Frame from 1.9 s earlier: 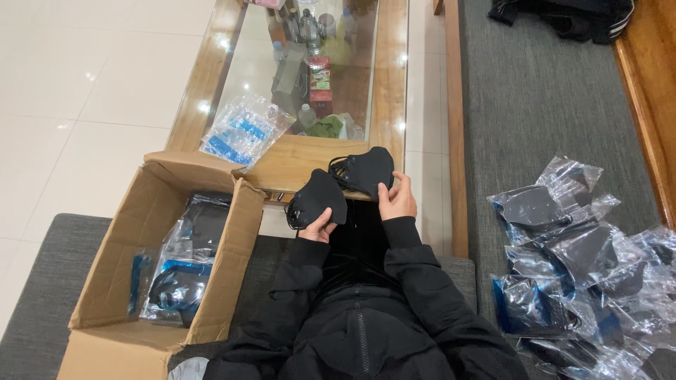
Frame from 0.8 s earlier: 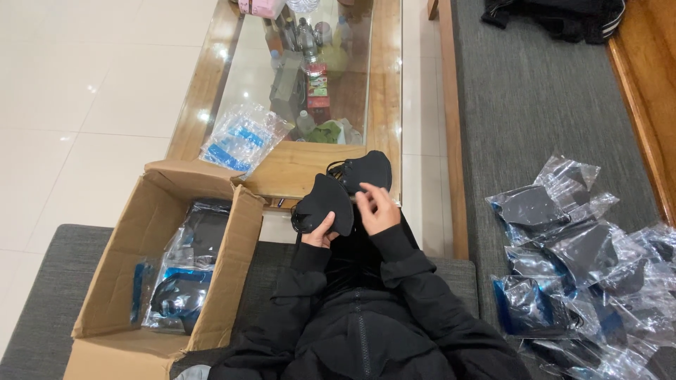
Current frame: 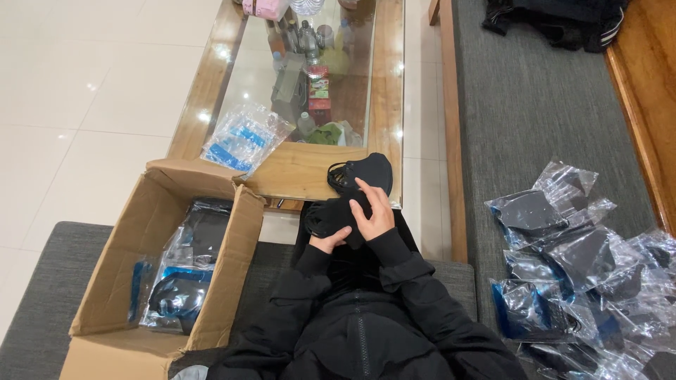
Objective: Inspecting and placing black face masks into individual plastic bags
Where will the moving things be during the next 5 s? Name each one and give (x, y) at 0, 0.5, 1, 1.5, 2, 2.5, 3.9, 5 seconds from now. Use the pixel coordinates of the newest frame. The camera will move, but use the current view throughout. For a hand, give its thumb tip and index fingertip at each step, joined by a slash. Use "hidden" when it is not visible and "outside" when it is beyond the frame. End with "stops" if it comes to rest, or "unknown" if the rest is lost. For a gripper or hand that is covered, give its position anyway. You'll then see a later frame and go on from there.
stack of black face masks: (333, 216) (335, 219) (324, 215) (318, 215) (323, 213) (315, 206) (336, 205) (333, 209)
black face mask: hidden hidden hidden (333, 195) (334, 191) (367, 175) stops
left hand: (356, 226)/(343, 217) (358, 228)/(345, 221) (348, 217)/(331, 211) (344, 216)/(333, 210) (343, 217)/(326, 210) (333, 220)/(326, 218) (345, 215)/(343, 202) (348, 222)/(346, 209)
right hand: (352, 201)/(356, 178) (353, 201)/(352, 199) (346, 212)/(347, 206) (341, 216)/(342, 212) (351, 203)/(349, 198) (379, 189)/(381, 186) (366, 195)/(368, 175) (353, 193)/(352, 177)

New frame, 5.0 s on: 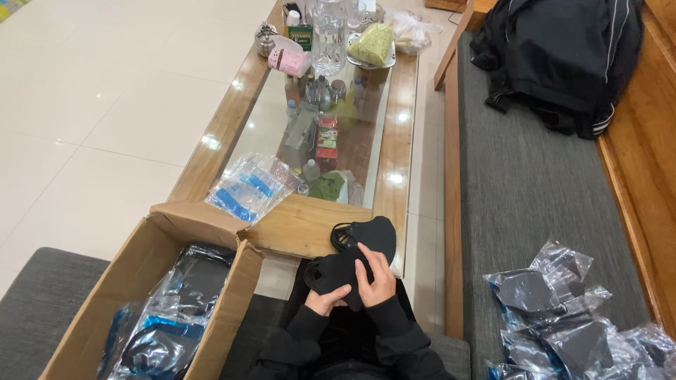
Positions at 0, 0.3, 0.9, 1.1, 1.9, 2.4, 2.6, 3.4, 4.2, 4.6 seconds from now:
stack of black face masks: (335, 273) (334, 276) (333, 277) (325, 272) (328, 266) (322, 260) (327, 260) (331, 261) (334, 267) (339, 276)
black face mask: hidden hidden hidden hidden (355, 250) (374, 236) stops
left hand: (348, 286)/(347, 271) (350, 288)/(347, 272) (349, 289)/(347, 272) (342, 280)/(340, 268) (340, 269)/(334, 266) (330, 274)/(330, 268) (336, 272)/(335, 265) (339, 273)/(337, 272) (349, 279)/(342, 267) (358, 289)/(352, 287)
right hand: (359, 262)/(359, 245) (358, 254)/(357, 246) (356, 258)/(358, 250) (348, 269)/(350, 259) (367, 256)/(368, 252) (386, 248)/(392, 245) (380, 249)/(390, 237) (377, 251)/(384, 242) (352, 269)/(361, 242) (357, 262)/(359, 244)

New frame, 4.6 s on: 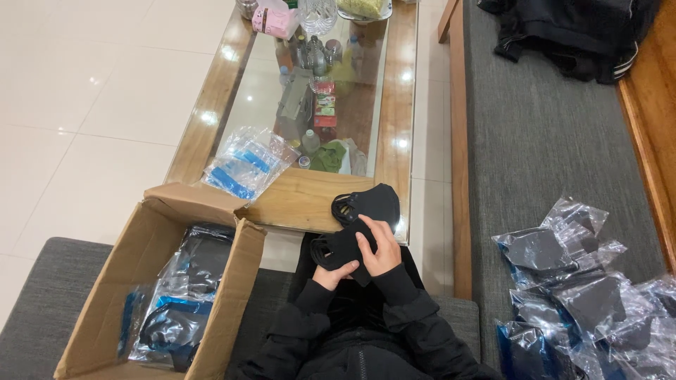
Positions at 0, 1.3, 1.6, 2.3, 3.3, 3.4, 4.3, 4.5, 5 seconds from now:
stack of black face masks: (340, 248) (324, 241) (327, 242) (321, 235) (326, 236) (327, 236) (337, 243) stops
black face mask: hidden hidden (340, 222) (369, 207) (373, 207) stops
left hand: (360, 260)/(355, 258) (346, 248)/(338, 239) (345, 246)/(339, 238) (329, 245)/(330, 246) (337, 251)/(336, 244) (340, 252)/(338, 249) (350, 257)/(346, 248) stops
right hand: (357, 234)/(358, 215) (351, 241)/(349, 234) (356, 233)/(355, 228) (385, 221)/(393, 212) (382, 221)/(386, 212) (383, 221)/(387, 211) (353, 238)/(360, 214) (357, 234)/(358, 216) (357, 236)/(357, 232)

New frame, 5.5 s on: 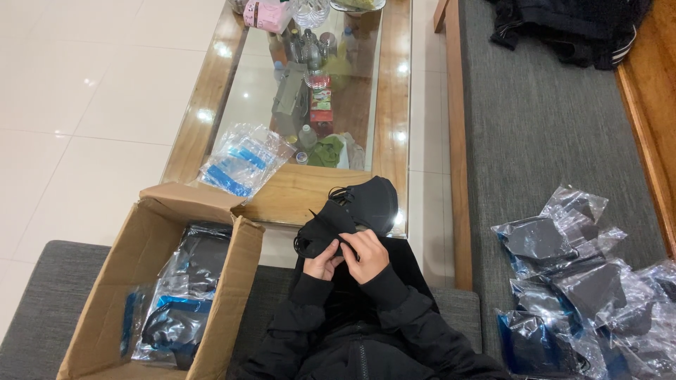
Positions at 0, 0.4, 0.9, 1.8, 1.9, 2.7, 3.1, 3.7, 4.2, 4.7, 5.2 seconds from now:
stack of black face masks: (322, 233) (324, 235) (321, 228) (329, 230) (330, 230) (334, 233) (335, 233) (339, 243) (333, 240) (326, 236) (326, 236)
black face mask: hidden (339, 213) (372, 196) (374, 197) (374, 197) (381, 196) stops
left hand: (339, 240)/(333, 231) (343, 243)/(335, 232) (333, 240)/(328, 237) (342, 244)/(335, 236) (341, 242)/(336, 232) (342, 241)/(338, 230) (347, 242)/(343, 234) (357, 250)/(351, 251) (352, 247)/(347, 245) (343, 246)/(336, 233) (346, 247)/(337, 234)
right hand: (341, 242)/(340, 235) (349, 235)/(347, 232) (382, 216)/(385, 212) (379, 217)/(385, 205) (379, 216)/(386, 205) (365, 221)/(368, 208) (353, 236)/(359, 212) (359, 226)/(357, 217) (353, 232)/(356, 227) (350, 237)/(350, 233) (351, 238)/(351, 233)

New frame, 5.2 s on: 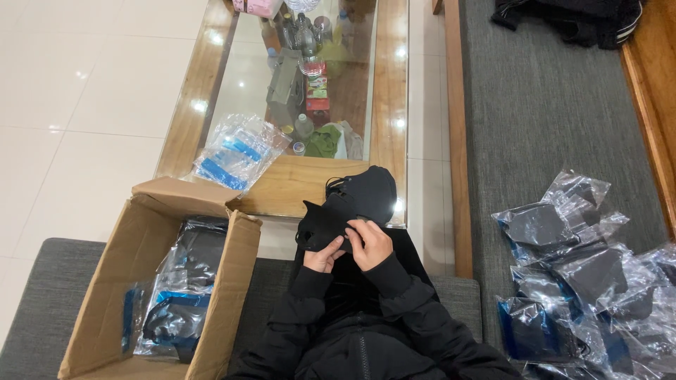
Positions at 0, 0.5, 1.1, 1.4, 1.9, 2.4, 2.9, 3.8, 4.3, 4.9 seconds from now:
stack of black face masks: (323, 228) (326, 227) (323, 224) (323, 224) (326, 224) (335, 229) (336, 231) (333, 235) (323, 227) (324, 227)
black face mask: (339, 209) (356, 190) (368, 191) stops
left hand: (343, 238)/(335, 225) (338, 241)/(335, 237) (335, 233)/(330, 235) (335, 236)/(331, 229) (338, 237)/(335, 230) (345, 238)/(344, 231) (352, 238)/(348, 230) (354, 238)/(348, 233) (342, 237)/(334, 225) (342, 236)/(333, 224)
right hand: (348, 230)/(348, 225) (376, 209)/(371, 207) (384, 207)/(388, 199) (384, 207)/(391, 195) (378, 210)/(384, 196) (364, 213)/(367, 199) (354, 222)/(356, 201) (351, 224)/(354, 219) (342, 235)/(343, 228) (344, 233)/(345, 229)

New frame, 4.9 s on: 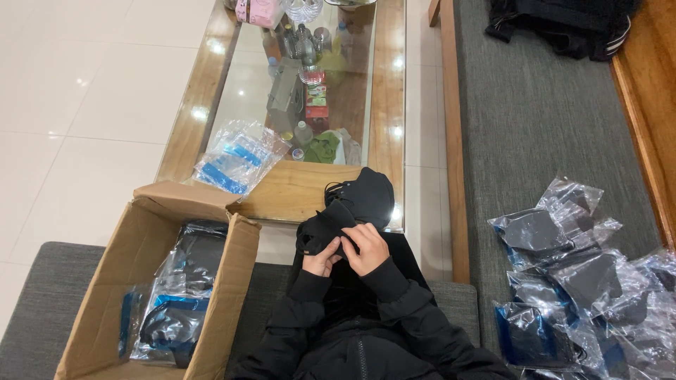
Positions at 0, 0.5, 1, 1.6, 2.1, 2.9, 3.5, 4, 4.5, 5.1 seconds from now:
stack of black face masks: (322, 230) (321, 231) (326, 230) (314, 225) (326, 229) (333, 229) (333, 239) (321, 231) (325, 227) (315, 226)
black face mask: hidden hidden (340, 212) (365, 192) (366, 192) (369, 192) (369, 192) (369, 192) (369, 192) hidden
black face mask: hidden hidden hidden hidden hidden hidden hidden hidden (338, 209) (364, 194)
left hand: (340, 239)/(331, 228) (339, 236)/(333, 228) (343, 240)/(337, 231) (327, 230)/(326, 226) (337, 237)/(332, 237) (344, 243)/(332, 230) (352, 249)/(347, 247) (339, 234)/(333, 231) (339, 234)/(332, 230) (328, 240)/(325, 239)
right hand: (342, 236)/(342, 232) (341, 238)/(339, 233) (350, 228)/(350, 221) (381, 204)/(381, 203) (380, 205)/(390, 193) (349, 230)/(351, 208) (352, 222)/(352, 219) (342, 231)/(341, 224) (346, 230)/(346, 222) (378, 210)/(382, 205)

